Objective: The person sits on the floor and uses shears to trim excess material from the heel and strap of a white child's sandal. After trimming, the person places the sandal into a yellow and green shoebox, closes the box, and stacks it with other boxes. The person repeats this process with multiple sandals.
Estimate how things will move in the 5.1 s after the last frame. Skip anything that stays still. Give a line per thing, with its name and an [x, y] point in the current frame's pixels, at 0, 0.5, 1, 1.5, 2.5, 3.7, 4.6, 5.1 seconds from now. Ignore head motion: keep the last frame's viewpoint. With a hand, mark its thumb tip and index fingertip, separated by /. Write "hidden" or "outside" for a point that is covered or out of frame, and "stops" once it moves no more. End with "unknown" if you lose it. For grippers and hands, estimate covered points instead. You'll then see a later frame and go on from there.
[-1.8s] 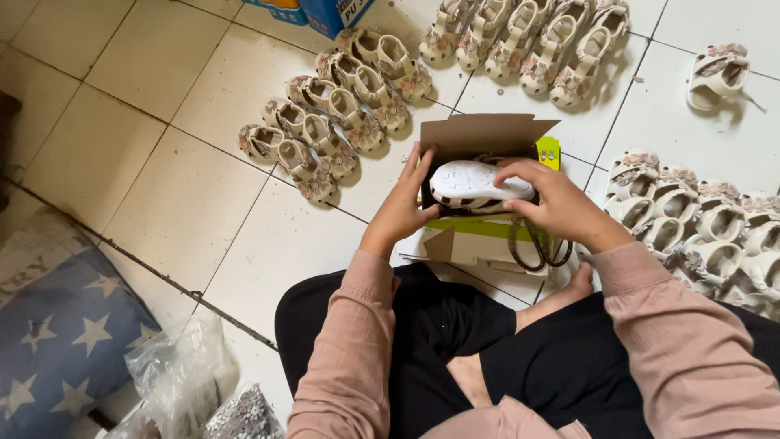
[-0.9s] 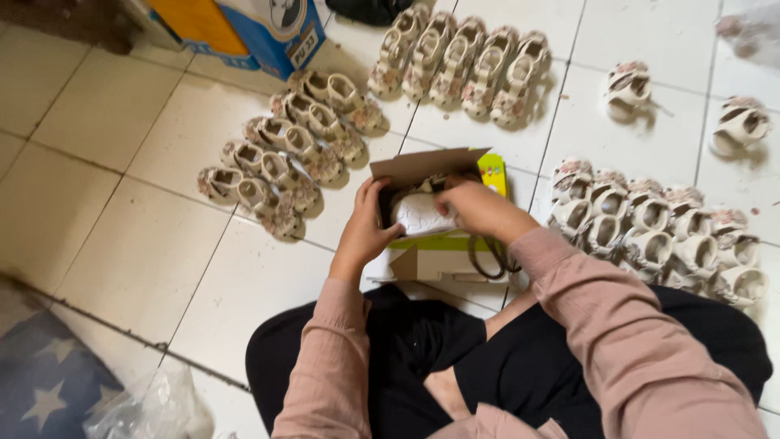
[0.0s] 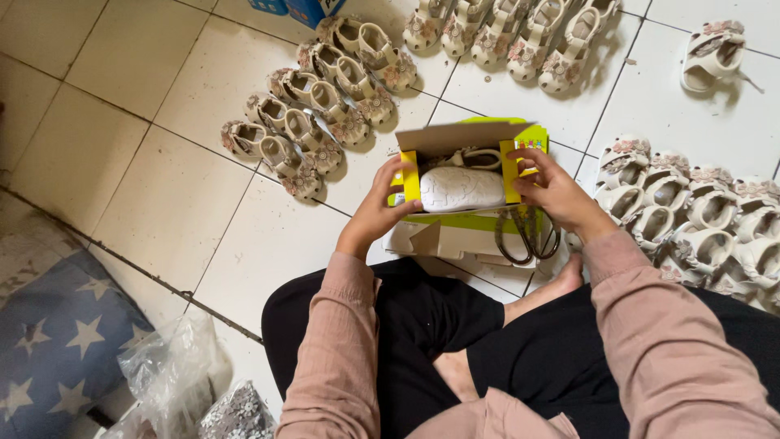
yellow and green shoebox: [461, 173] [466, 166] [482, 162] [489, 163] outside outside stops
large metal shears: [525, 226] [525, 226] [525, 226] [525, 226] [525, 226] [520, 220] [587, 186] [582, 187]
left hand: [419, 204]/[415, 180] [431, 195]/[403, 141] [471, 202]/[459, 159] [462, 201]/[464, 153] [732, 328]/[743, 301] [422, 251]/[400, 215] [434, 257]/[407, 222] [420, 250]/[402, 226]
right hand: [513, 184]/[510, 155] [505, 189]/[545, 110] [483, 200]/[494, 136] [494, 174]/[468, 140] outside [524, 253]/[544, 206] [572, 186]/[592, 160] [569, 211]/[577, 218]

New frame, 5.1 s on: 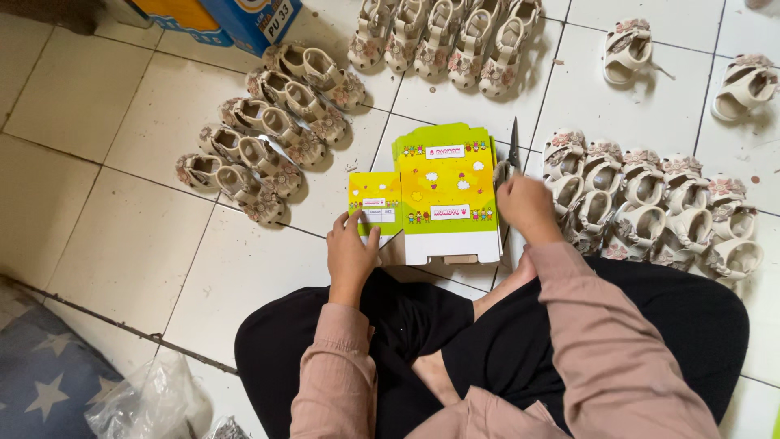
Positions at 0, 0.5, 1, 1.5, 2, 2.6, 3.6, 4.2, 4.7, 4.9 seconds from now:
yellow and green shoebox: [435, 198] [420, 168] [410, 172] [425, 225] [430, 210] [433, 213] [426, 192] [421, 212] [410, 220] [425, 213]
white child's sandal with flowers: [626, 51] [626, 51] [626, 51] [626, 51] [626, 51] [626, 51] [626, 51] [626, 51] [609, 55] [570, 43]
white child's sandal with flowers: [743, 87] [743, 87] [743, 87] [743, 87] [743, 87] [743, 87] [743, 87] [744, 52] [661, 48] [630, 37]
left hand: [377, 231]/[359, 213] [380, 252]/[330, 205] [393, 246]/[383, 213] [427, 287]/[359, 208] [411, 222]/[366, 183] [408, 221]/[378, 190] [381, 174]/[372, 161] [409, 231]/[394, 237] [434, 213]/[433, 197] [448, 216]/[447, 204]
right hand: [500, 183]/[509, 189] [483, 229]/[486, 203] [487, 216]/[473, 204] [411, 187]/[397, 187] [455, 194]/[461, 157] [452, 205]/[461, 172] [544, 143]/[545, 141] [707, 68]/[722, 42] [639, 52]/[644, 51] [616, 60]/[622, 62]

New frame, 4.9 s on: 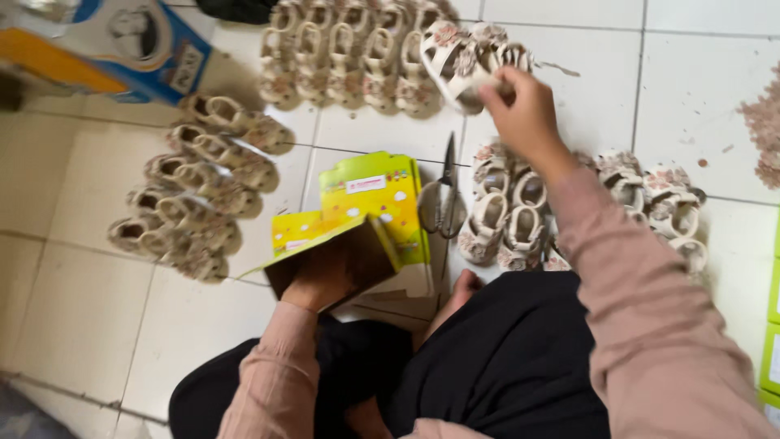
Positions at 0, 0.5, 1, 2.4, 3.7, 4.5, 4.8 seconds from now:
large metal shears: [445, 191] [445, 191] [445, 191] [429, 332] [436, 347] stops
yellow and green shoebox: [331, 262] [332, 284] stops
white child's sandal with flowers: [453, 66] [308, 310] [329, 294] [295, 269] [290, 277] stops
white child's sandal with flowers: [502, 59] [393, 234] [388, 228] [334, 288] stops
left hand: [352, 265]/[352, 250] [250, 350]/[296, 306] [255, 332]/[319, 297] [250, 341]/[270, 273] [265, 351]/[281, 288] stops
right hand: [482, 90]/[490, 90] [419, 296]/[419, 269] [406, 262]/[393, 244] [442, 404]/[389, 359] [469, 380]/[410, 377] [459, 395]/[408, 373] [461, 389]/[407, 373]

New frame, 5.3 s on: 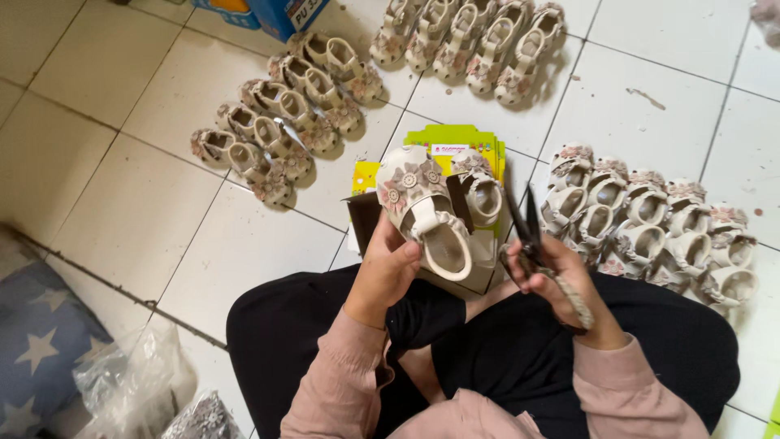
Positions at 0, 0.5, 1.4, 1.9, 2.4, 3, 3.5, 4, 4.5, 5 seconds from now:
large metal shears: [536, 254] [509, 260] [497, 269] [499, 266] [494, 270] [493, 267] [503, 265] [497, 263] stops
white child's sandal with flowers: [423, 210] [417, 210] [428, 213] [414, 215] [410, 215] [402, 215] [402, 211] [400, 209] stops
left hand: [413, 244]/[412, 189] [411, 239]/[399, 170] [428, 243]/[397, 174] [431, 239]/[379, 173] [429, 239]/[374, 174] [425, 238]/[365, 175] [423, 233]/[365, 172] [422, 233]/[362, 171] [416, 232]/[353, 172] [419, 234]/[353, 172]
right hand: [535, 281]/[512, 252] [491, 280]/[488, 251] [484, 289]/[496, 249] [490, 282]/[498, 247] [478, 293]/[490, 250] [480, 287]/[492, 250] [488, 282]/[501, 246] [484, 282]/[495, 248] stops

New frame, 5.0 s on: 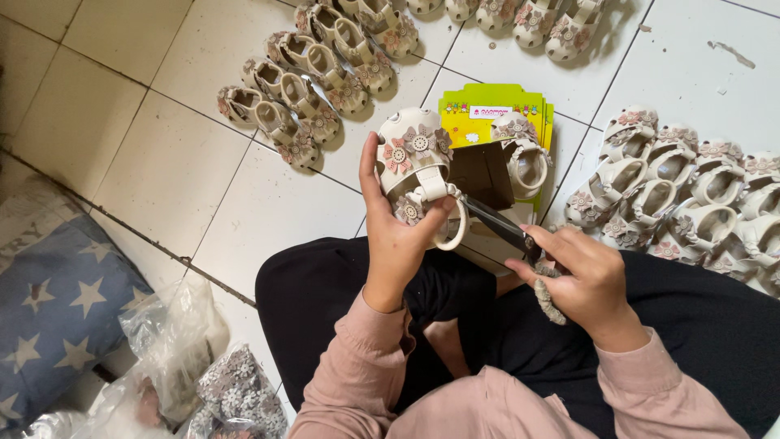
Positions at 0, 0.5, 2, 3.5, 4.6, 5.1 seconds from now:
large metal shears: [528, 245] [524, 248] [522, 250] [548, 288] [549, 274] [551, 277]
white child's sandal with flowers: [418, 177] [408, 176] [404, 172] [404, 163] [410, 171] [412, 172]
left hand: [444, 206]/[374, 134] [452, 205]/[350, 156] [449, 204]/[347, 160] [413, 200]/[377, 139] [431, 215]/[369, 131] [430, 214]/[375, 137]
right hand: [511, 264]/[528, 227] [506, 268]/[525, 232] [502, 271]/[520, 231] [654, 295]/[535, 296] [641, 274]/[531, 290] [630, 280]/[539, 289]

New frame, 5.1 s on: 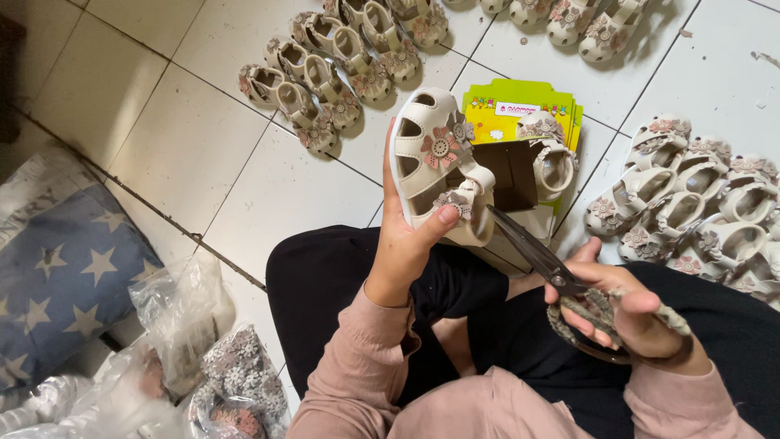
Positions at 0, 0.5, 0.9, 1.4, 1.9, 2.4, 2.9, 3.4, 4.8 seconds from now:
large metal shears: [568, 284] [604, 180] [601, 164] [656, 161] [669, 196] [589, 302] [554, 308] [552, 305] [558, 302]
white child's sandal with flowers: [439, 165] [452, 177] [474, 200] [538, 237] [539, 222] [541, 202] [542, 177] stops
white child's sandal with flowers: [547, 155] [547, 155] [547, 155] [599, 140] [583, 170] [499, 160] [476, 158] stops
left hand: [455, 210]/[401, 125] [396, 175]/[467, 161] [439, 186]/[465, 156] [535, 263]/[530, 194] [536, 210]/[529, 175] [475, 210]/[487, 196] [480, 217]/[477, 211] [480, 211]/[478, 207] [477, 207]/[477, 211]
right hand: [654, 295]/[552, 295] [578, 187]/[601, 175] [570, 175]/[596, 162] [618, 170]/[645, 159] [604, 206]/[639, 195] [602, 349]/[558, 280] [608, 359]/[532, 309] [566, 366]/[536, 295] [671, 317]/[536, 317]

